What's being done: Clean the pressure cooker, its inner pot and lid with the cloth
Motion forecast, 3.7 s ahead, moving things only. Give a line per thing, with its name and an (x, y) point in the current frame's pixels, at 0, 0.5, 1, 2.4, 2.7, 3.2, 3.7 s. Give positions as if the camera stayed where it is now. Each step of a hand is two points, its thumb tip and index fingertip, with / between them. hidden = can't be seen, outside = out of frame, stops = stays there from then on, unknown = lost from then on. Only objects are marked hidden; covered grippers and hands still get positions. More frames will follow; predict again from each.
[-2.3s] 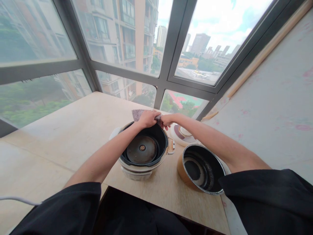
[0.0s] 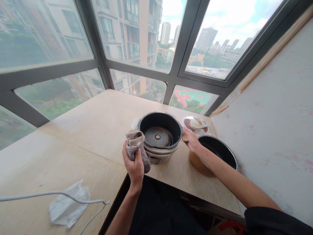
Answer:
grey patterned cloth: (137, 148) (136, 138) (128, 128) (133, 144) (145, 157) (166, 157) (168, 156)
left hand: (139, 147)/(128, 140) (141, 142)/(130, 138) (131, 131)/(122, 128) (133, 148)/(138, 138) (144, 164)/(154, 155) (169, 163)/(166, 151) (174, 155)/(169, 149)

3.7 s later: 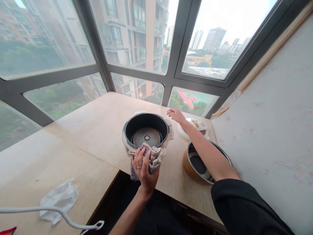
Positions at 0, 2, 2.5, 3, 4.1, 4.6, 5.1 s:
grey patterned cloth: (151, 160) (120, 138) (144, 167) (118, 146) (112, 157) (117, 151) (121, 146)
pressure cooker body: (147, 136) (150, 139) (148, 146) (144, 138) (132, 140) (139, 136) (144, 134)
left hand: (158, 159)/(151, 153) (118, 140)/(121, 136) (150, 168)/(136, 162) (119, 146)/(116, 142) (112, 150)/(108, 146) unknown

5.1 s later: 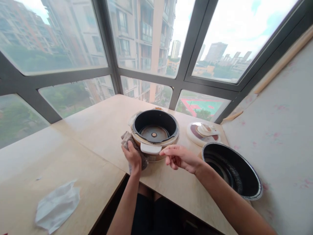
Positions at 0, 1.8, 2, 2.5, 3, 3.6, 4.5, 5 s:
grey patterned cloth: (131, 145) (142, 157) (143, 159) (136, 151) (143, 151) (177, 161) (193, 190) (279, 210)
left hand: (129, 141)/(126, 139) (148, 151)/(140, 148) (150, 153)/(143, 149) (140, 142)/(135, 139) (142, 149)/(135, 146) (173, 155)/(169, 152) (190, 163)/(189, 158) (203, 154)/(197, 147)

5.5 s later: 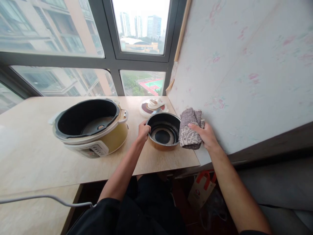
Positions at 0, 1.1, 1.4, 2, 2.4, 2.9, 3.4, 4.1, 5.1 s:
grey patterned cloth: (190, 129) (147, 141) (147, 144) (150, 135) (151, 144) (167, 127) (151, 140) (159, 143) (167, 143)
black and gold inner pot: (164, 131) (157, 137) (157, 139) (162, 138) (160, 138) stops
left hand: (150, 129)/(152, 124) (134, 126)/(139, 125) (135, 126)/(141, 125) (142, 135)/(144, 129) (136, 132)/(142, 128) (145, 133)/(143, 122) (142, 129)/(143, 123) (142, 129)/(141, 124) (141, 128)/(138, 125)
right hand: (188, 124)/(191, 121) (143, 143)/(141, 137) (146, 147)/(146, 142) (147, 132)/(147, 124) (153, 146)/(143, 142) (165, 121)/(165, 116) (149, 138)/(147, 133) (167, 144)/(160, 144) (175, 140)/(167, 149)

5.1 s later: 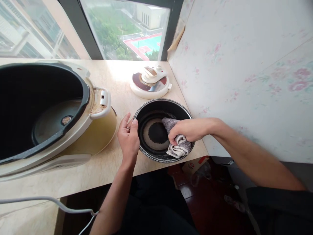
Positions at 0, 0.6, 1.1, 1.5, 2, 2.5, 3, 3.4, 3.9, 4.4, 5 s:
grey patterned cloth: (176, 139) (150, 139) (182, 139) (181, 123) (175, 131) (173, 134) (168, 125) (166, 129) (158, 140) (149, 129) (158, 112)
left hand: (136, 120)/(130, 113) (137, 121)/(134, 112) (137, 120)/(134, 112) (138, 120)/(137, 113) (137, 120)/(137, 112) (138, 121)/(140, 111) (138, 120)/(141, 111) (136, 120)/(139, 111) (136, 120)/(140, 113) (135, 119)/(138, 113) (134, 120)/(137, 113)
right hand: (188, 136)/(177, 148) (152, 146)/(144, 133) (197, 141)/(194, 149) (202, 126)/(197, 130) (187, 130)/(170, 131) (182, 138)/(174, 140) (165, 124)/(164, 122) (168, 127)/(163, 122) (158, 150)/(164, 145) (141, 134)/(144, 135) (156, 103)/(156, 108)

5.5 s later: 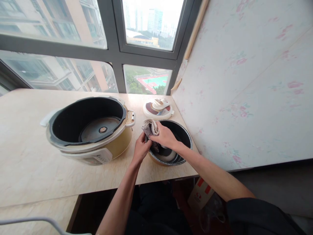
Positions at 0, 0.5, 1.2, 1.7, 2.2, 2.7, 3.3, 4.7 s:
grey patterned cloth: (151, 131) (149, 135) (182, 137) (185, 142) (160, 128) (155, 140) (174, 149) (164, 143)
left hand: (152, 140)/(152, 130) (151, 144)/(150, 131) (150, 144)/(145, 130) stops
right hand: (150, 137)/(152, 128) (151, 136)/(148, 130) (183, 128)/(184, 123) (189, 133)/(191, 130) (164, 126)/(161, 125) (155, 148)/(149, 141) (185, 148)/(177, 153) (170, 144)/(168, 138)

